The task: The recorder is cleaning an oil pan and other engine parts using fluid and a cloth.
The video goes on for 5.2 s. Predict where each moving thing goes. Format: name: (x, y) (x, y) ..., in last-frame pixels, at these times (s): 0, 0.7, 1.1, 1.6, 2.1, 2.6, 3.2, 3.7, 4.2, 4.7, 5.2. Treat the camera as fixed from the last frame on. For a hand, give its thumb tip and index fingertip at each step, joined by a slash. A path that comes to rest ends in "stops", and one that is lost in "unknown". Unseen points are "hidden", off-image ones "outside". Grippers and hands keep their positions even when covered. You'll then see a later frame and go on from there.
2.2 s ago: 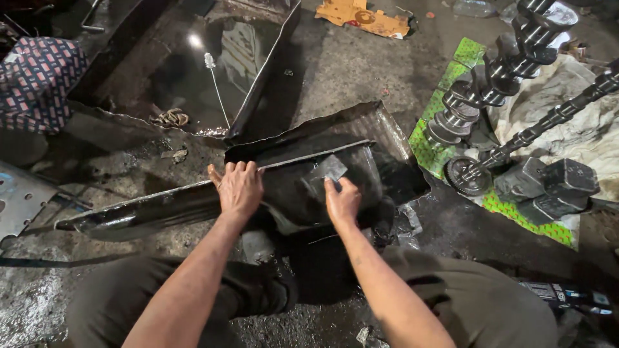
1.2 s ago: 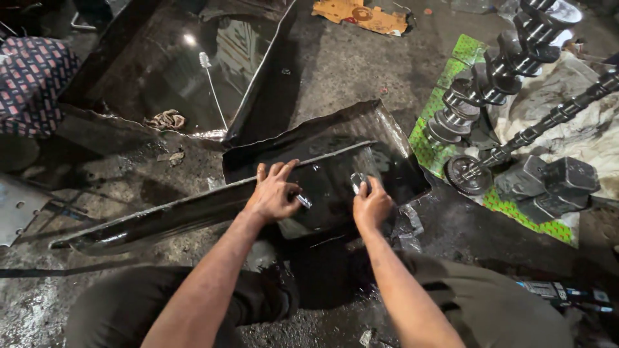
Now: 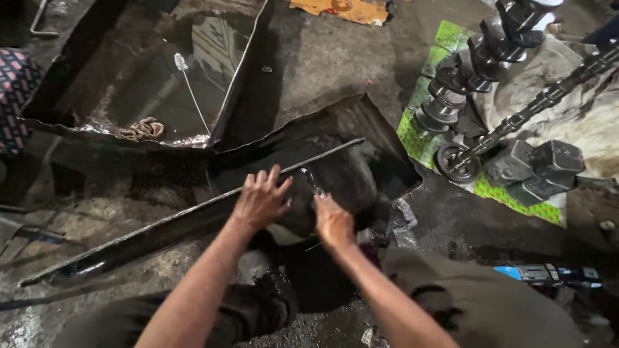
left hand: (289, 204)/(288, 178) (291, 202)/(287, 179) (291, 203)/(289, 180) (292, 202)/(291, 178) (295, 209)/(294, 188) (295, 217)/(296, 195) (303, 217)/(304, 196) (302, 195)/(301, 175) (297, 201)/(297, 180) (300, 213)/(300, 182) (297, 223)/(305, 196)
right hand: (322, 207)/(319, 194) (324, 202)/(330, 183) (313, 195)/(320, 174) (313, 197)/(318, 179) (335, 177)/(340, 156) (339, 178)/(338, 157) (339, 184)/(343, 168) (333, 191)/(337, 174) (328, 201)/(332, 186) (323, 198)/(327, 190) (333, 193)/(335, 187)

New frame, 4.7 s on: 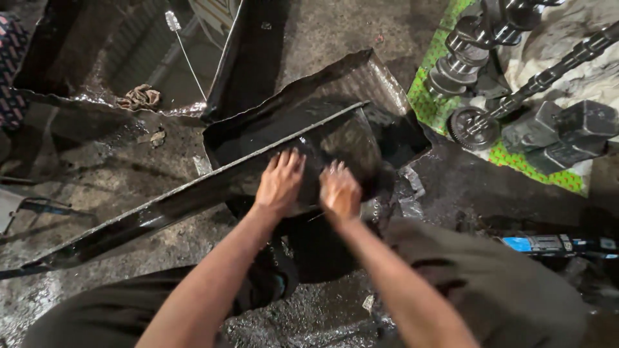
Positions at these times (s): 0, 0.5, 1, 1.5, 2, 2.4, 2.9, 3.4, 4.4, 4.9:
long black metal oil pan: (244, 184) (248, 184) (245, 187) (247, 186) (246, 185) (249, 190) (240, 202) (286, 180) (304, 166) (263, 190)
left hand: (302, 187)/(302, 155) (299, 198)/(307, 170) (289, 196)/(298, 173) (304, 201)/(305, 176) (293, 176)/(292, 153) (292, 204)/(298, 180) (290, 192)/(294, 168) (276, 187)/(286, 168) (295, 185)/(307, 172) (290, 198)/(300, 176)
right hand: (327, 172)/(331, 163) (337, 166)/(340, 160) (315, 160)/(317, 152) (316, 158)/(313, 142) (327, 182)/(323, 166) (325, 161)/(321, 143) (330, 166)/(335, 146) (311, 172)/(332, 151) (295, 166)/(307, 161) (330, 165)/(342, 148)

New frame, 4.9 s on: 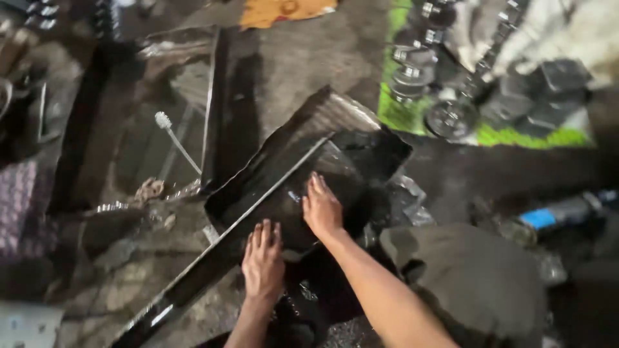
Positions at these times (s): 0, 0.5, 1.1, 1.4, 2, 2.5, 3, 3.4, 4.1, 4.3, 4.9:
long black metal oil pan: (247, 246) (237, 257) (239, 254) (235, 258) (224, 249) (231, 250) (226, 253) (224, 254) (254, 236) (251, 248) (229, 261)
left hand: (274, 245)/(276, 221) (282, 241)/(278, 220) (276, 243)/(268, 224) (267, 238)/(259, 219) (258, 230)/(252, 209) (251, 247)/(248, 223) (248, 244)/(245, 222) (250, 243)/(246, 221) (258, 240)/(253, 231) (261, 241)/(256, 234) (255, 245)/(248, 226)
right hand: (305, 199)/(311, 179) (319, 178)/(318, 161) (315, 170)/(315, 155) (293, 201)/(289, 186) (283, 219)/(278, 204) (289, 207)/(291, 189) (274, 212)/(270, 196) (295, 239)/(287, 219) (301, 239)/(291, 222) (289, 217)/(278, 203) (283, 233)/(276, 213)

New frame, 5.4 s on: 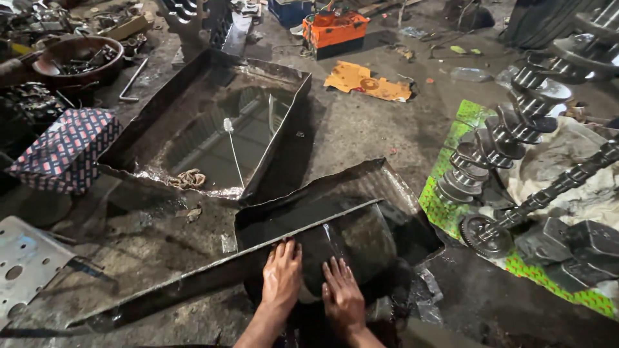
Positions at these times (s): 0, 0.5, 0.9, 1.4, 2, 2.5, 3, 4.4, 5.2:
right hand: (325, 283)/(326, 262) (323, 281)/(324, 259) (338, 263)/(344, 244) (337, 245)/(339, 229) (337, 246)/(338, 230) (348, 242)/(349, 224) (368, 230)/(374, 213) (353, 283)/(354, 259) (344, 279)/(350, 256)

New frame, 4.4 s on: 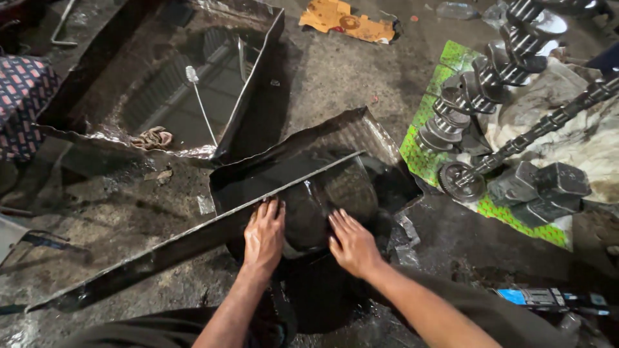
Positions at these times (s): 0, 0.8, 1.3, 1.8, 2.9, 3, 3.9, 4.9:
long black metal oil pan: (247, 227) (249, 228) (247, 229) (250, 227) (254, 231) (254, 234) (252, 231) (249, 242)
left hand: (279, 225)/(282, 205) (282, 225)/(283, 206) (282, 224)/(283, 206) (282, 226)/(283, 206) (316, 255)/(311, 229) (327, 267)/(323, 237) (298, 241)/(282, 213) (319, 230)/(324, 206)
right hand: (331, 238)/(332, 215) (323, 234)/(328, 212) (329, 246)/(335, 224) (321, 235)/(319, 214) (344, 209)/(344, 192) (344, 209)/(344, 192) (343, 209)/(345, 191) (340, 212)/(340, 194)

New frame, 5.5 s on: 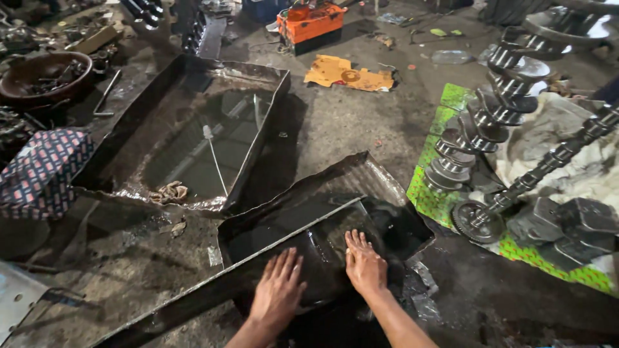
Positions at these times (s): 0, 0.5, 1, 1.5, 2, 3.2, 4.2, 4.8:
long black metal oil pan: (256, 280) (262, 280) (255, 275) (254, 277) (260, 272) (262, 267) (253, 286) (254, 270)
left hand: (305, 285)/(300, 257) (305, 323)/(312, 297) (345, 296)/(341, 269) (316, 281)/(308, 256) (313, 274)/(319, 252) (278, 246)/(268, 244) (271, 230)/(262, 238) (274, 222)/(264, 233)
right hand: (350, 250)/(349, 232) (353, 255)/(349, 237) (349, 252)/(347, 232) (347, 250)/(348, 229) (328, 251)/(352, 225) (319, 255)/(353, 224) (315, 249)/(344, 221) (309, 223)/(332, 205)

